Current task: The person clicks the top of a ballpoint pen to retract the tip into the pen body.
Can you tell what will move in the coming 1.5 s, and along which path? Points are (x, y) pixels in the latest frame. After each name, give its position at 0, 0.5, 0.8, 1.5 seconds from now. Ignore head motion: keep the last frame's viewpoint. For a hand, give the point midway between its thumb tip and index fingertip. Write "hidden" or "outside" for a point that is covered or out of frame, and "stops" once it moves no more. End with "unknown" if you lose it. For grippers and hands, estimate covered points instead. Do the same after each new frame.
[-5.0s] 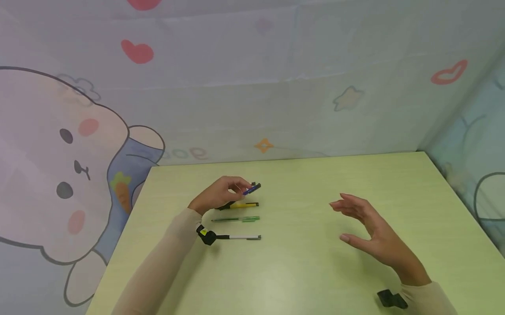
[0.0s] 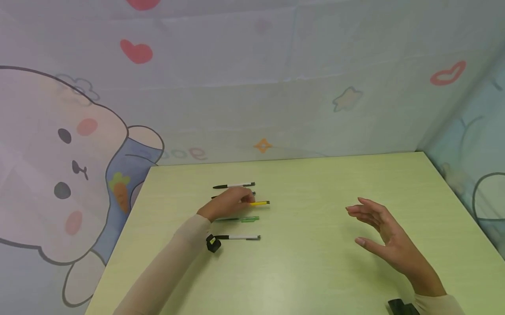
yellow ballpoint pen: (250, 204) (259, 203) (262, 202) (270, 206)
left hand: (251, 202) (260, 200) (262, 198) (268, 201)

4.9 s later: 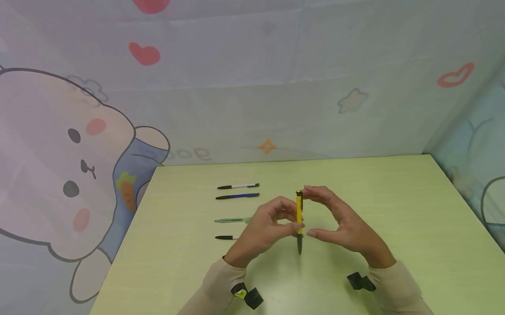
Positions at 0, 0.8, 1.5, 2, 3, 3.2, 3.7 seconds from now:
yellow ballpoint pen: (300, 221) (300, 222) (300, 222) (300, 221) (295, 218) (291, 215) (283, 210)
left hand: (297, 216) (296, 215) (297, 213) (297, 212) (293, 210) (290, 207) (281, 201)
right hand: (302, 207) (295, 207) (296, 207) (295, 207) (306, 202) (309, 203) (315, 204)

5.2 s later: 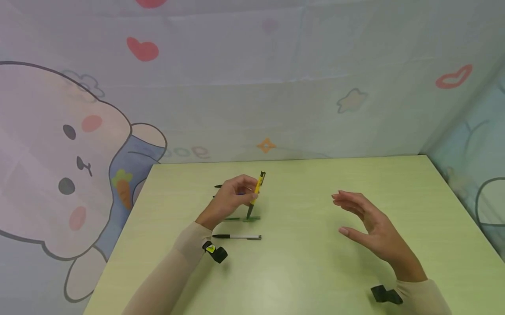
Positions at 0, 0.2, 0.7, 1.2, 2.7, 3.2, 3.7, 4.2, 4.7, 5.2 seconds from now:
yellow ballpoint pen: (256, 194) (257, 191) (248, 195) (245, 197) (241, 204) (240, 206) (241, 206) (248, 205) stops
left hand: (257, 189) (254, 187) (248, 190) (245, 194) (241, 203) (240, 203) (240, 203) (237, 199) (237, 205) (238, 212)
right hand: (334, 209) (336, 208) (338, 208) (341, 209) (348, 213) stops

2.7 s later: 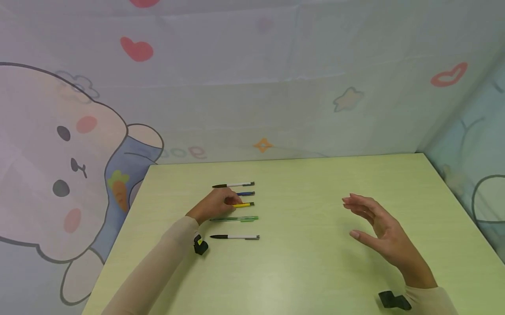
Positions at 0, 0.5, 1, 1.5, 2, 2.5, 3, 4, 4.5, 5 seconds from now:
translucent green ballpoint pen: (234, 219) (234, 219) (234, 219) (234, 219) (234, 219) (234, 219) (234, 219) (240, 220) (243, 217) (247, 214)
left hand: (238, 203) (238, 203) (238, 203) (234, 199) (234, 205) (235, 212) (238, 215) (240, 215) (245, 213) (248, 211)

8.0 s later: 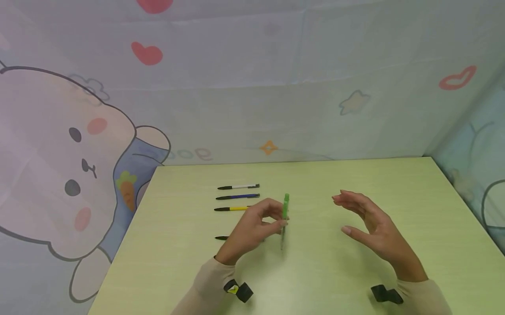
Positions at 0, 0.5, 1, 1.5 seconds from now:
translucent green ballpoint pen: (285, 221) (291, 221) (297, 219) (301, 220)
left hand: (283, 215) (289, 212) (294, 212) (299, 210)
right hand: (337, 209) (329, 205) (319, 204) (310, 203)

